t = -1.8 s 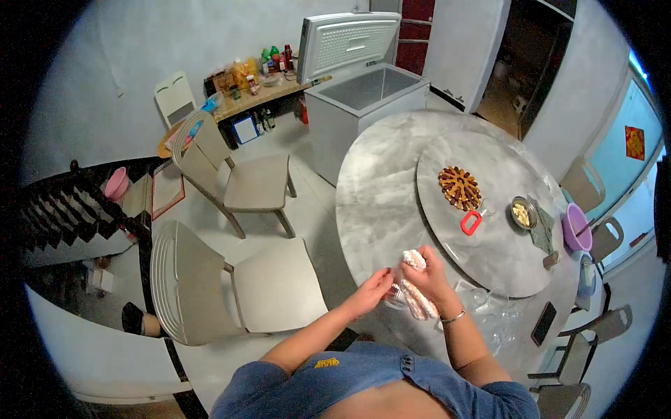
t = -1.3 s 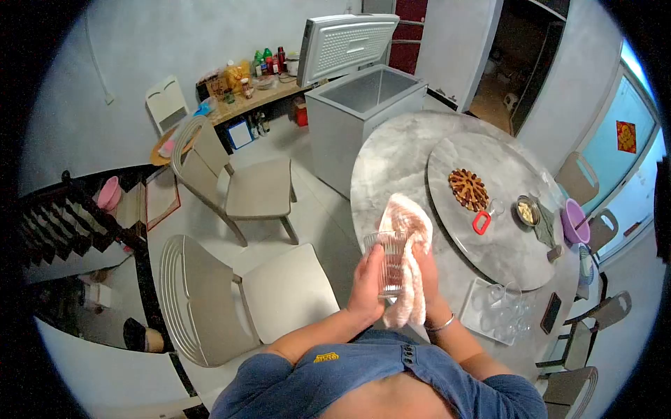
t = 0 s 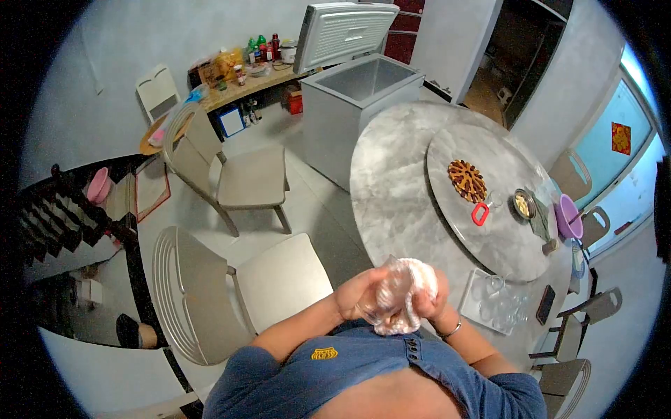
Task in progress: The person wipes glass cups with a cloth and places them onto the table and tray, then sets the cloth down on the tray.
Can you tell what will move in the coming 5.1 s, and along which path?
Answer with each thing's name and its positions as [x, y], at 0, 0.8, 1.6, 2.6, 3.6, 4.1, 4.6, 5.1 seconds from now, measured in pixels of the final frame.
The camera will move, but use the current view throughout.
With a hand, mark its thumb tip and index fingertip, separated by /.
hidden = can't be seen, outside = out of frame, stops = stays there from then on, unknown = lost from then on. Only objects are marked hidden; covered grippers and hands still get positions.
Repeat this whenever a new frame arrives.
pink and white striped cloth: [409, 292] [402, 287] [385, 245] [392, 282] [397, 265] [374, 278] [412, 250] [404, 285]
clear ribbed glass cup: [385, 296] [384, 287] [362, 247] [369, 292] [377, 280] [372, 250] [379, 256] [376, 298]
left hand: [387, 268]/[408, 271] [384, 281]/[391, 258] [381, 277]/[358, 232] [353, 266]/[385, 281] [383, 258]/[389, 248] [395, 276]/[345, 229] [394, 276]/[360, 230] [379, 265]/[404, 270]
right hand: [413, 293]/[407, 276] [393, 279]/[397, 277] [399, 247]/[378, 233] [390, 282]/[390, 274] [416, 244]/[398, 237] [394, 251]/[372, 251] [416, 257]/[400, 263] [401, 292]/[401, 288]

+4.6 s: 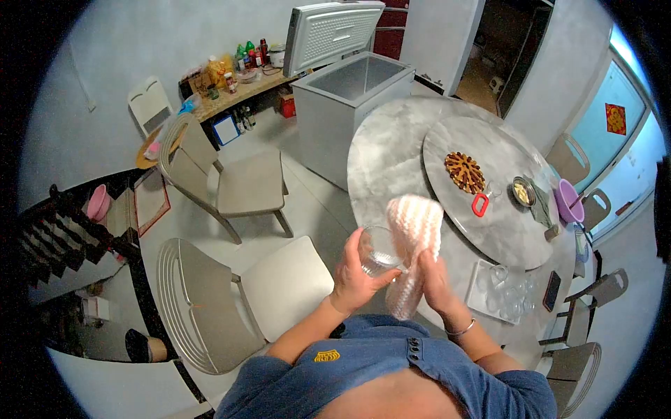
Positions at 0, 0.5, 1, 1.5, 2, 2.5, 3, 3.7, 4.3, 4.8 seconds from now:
pink and white striped cloth: [413, 246] [407, 282] [408, 280] [378, 231] [368, 226] [394, 250] [398, 281] [436, 252] [432, 318] [468, 308]
clear ribbed glass cup: [381, 255] [380, 297] [382, 289] [369, 267] [349, 244] [354, 242] [374, 293] [411, 255] [436, 267] [439, 234]
left hand: [397, 273]/[360, 230] [381, 264]/[407, 266] [367, 256]/[407, 273] [356, 250]/[374, 245] [373, 270]/[331, 231] [370, 268]/[326, 228] [373, 262]/[393, 263] [431, 280]/[396, 233] [443, 285]/[429, 242] [449, 248]/[434, 221]
right hand: [417, 253]/[402, 260] [406, 289]/[405, 285] [415, 262]/[406, 268] [383, 265]/[387, 236] [377, 253]/[359, 239] [412, 245]/[380, 257] [395, 271]/[399, 275] [444, 265]/[419, 257] [445, 288]/[429, 292] [477, 292]/[462, 298]

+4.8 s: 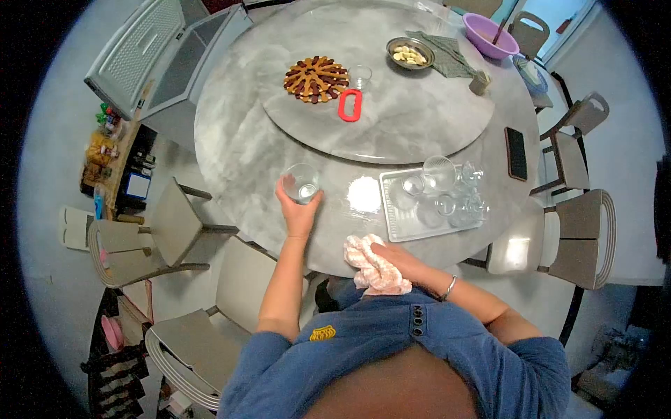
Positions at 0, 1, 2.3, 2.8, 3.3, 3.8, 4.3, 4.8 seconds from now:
pink and white striped cloth: [373, 266] [403, 256] [367, 233] [294, 253] [244, 295] [227, 271] [217, 340] [242, 315]
clear ribbed glass cup: [407, 191] [406, 188] [354, 233] [304, 270] [268, 302] [251, 288] [279, 323] [278, 319]
left hand: [321, 195]/[284, 177] [404, 208]/[396, 173] [355, 234]/[351, 208] [269, 250]/[300, 247] [223, 282]/[251, 273] [203, 287]/[230, 282] [249, 318]/[243, 297] [237, 331]/[248, 301]
right hand: [374, 244]/[364, 252] [424, 239]/[405, 242] [360, 210]/[367, 225] [282, 256]/[296, 258] [236, 294]/[248, 300] [248, 313]/[230, 293] [231, 342]/[217, 325] [245, 324]/[255, 319]

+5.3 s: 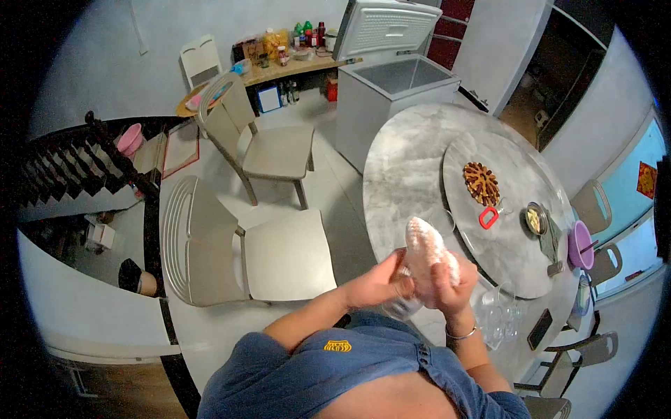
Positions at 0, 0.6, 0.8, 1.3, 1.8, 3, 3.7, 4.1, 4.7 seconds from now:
pink and white striped cloth: [428, 257] [432, 236] [396, 290] [421, 257] [453, 255] [445, 299] [452, 298] [455, 306] [458, 329]
clear ribbed glass cup: [407, 290] [388, 234] [414, 244] [419, 266] [422, 283] [453, 260] [457, 257] stops
left hand: [415, 282]/[418, 255] [401, 254]/[375, 206] [433, 280]/[389, 211] [408, 297]/[423, 254] [426, 254]/[435, 262] [450, 283]/[452, 236] [456, 273]/[454, 243] [453, 268]/[449, 237] [450, 300]/[454, 283]
right hand: [436, 262]/[434, 261] [400, 274]/[399, 255] [422, 256]/[399, 253] [421, 289]/[434, 266] [443, 266]/[441, 277] [467, 278]/[455, 276] [460, 282]/[458, 284] [466, 290]/[455, 293] [475, 322]/[461, 320]

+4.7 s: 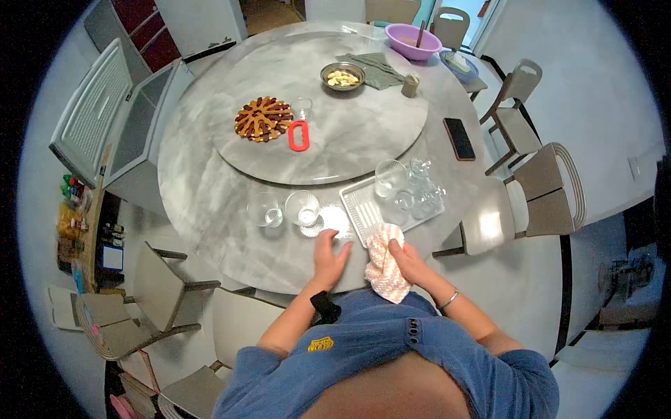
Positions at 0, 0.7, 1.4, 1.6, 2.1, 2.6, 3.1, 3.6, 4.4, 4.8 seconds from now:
pink and white striped cloth: [386, 263] [422, 260] [429, 229] [420, 228] [343, 264] [260, 323] [241, 346] [287, 352] [332, 369] [286, 407]
clear ribbed glass cup: [397, 207] [397, 205] [396, 223] [383, 234] [327, 280] [279, 324] [268, 349] [306, 347] [333, 361] [307, 372]
left hand: [351, 247]/[335, 231] [411, 215]/[391, 196] [400, 224]/[400, 215] [398, 242]/[368, 204] [302, 276]/[331, 286] [244, 306]/[279, 312] [222, 326]/[255, 317] [269, 337]/[290, 312] [288, 376]/[323, 353] [253, 397]/[273, 363]
right hand: [390, 242]/[379, 250] [435, 239]/[421, 252] [423, 237]/[420, 229] [416, 227]/[413, 225] [332, 302]/[338, 283] [262, 341]/[264, 333] [240, 355]/[245, 350] [283, 361]/[292, 357] [345, 401]/[327, 394] outside

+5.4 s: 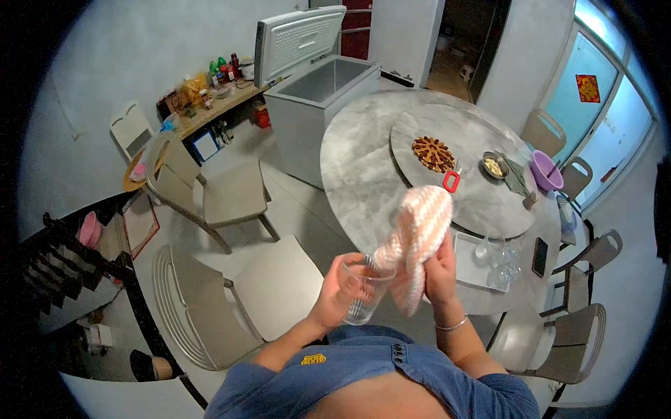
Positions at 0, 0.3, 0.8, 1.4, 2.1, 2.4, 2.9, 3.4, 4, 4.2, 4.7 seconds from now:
pink and white striped cloth: [417, 241] [377, 287] [371, 306] [381, 275] [377, 260] [352, 322] [360, 281] [364, 289] [351, 282] [348, 274] [350, 243]
clear ribbed glass cup: [363, 289] [363, 291] [354, 322] [360, 305] [338, 258] [352, 265] [352, 289] [351, 319] [341, 315] [338, 306] [320, 281]
left hand: [355, 279]/[363, 258] [381, 305]/[373, 267] [355, 273]/[387, 278] [348, 267]/[384, 276] [314, 250]/[320, 235] [375, 291]/[329, 243] [365, 302]/[343, 250] [340, 279]/[371, 275] [325, 286]/[358, 286] [340, 294]/[347, 263] [341, 302]/[293, 260]
right hand: [424, 243]/[421, 223] [372, 321]/[375, 295] [380, 339]/[379, 324] [381, 294]/[382, 283] [357, 303]/[356, 273] [378, 274]/[363, 262] [367, 303]/[366, 288] [363, 300]/[370, 304] [350, 292]/[359, 294] [340, 287]/[351, 288] [361, 268]/[339, 253]

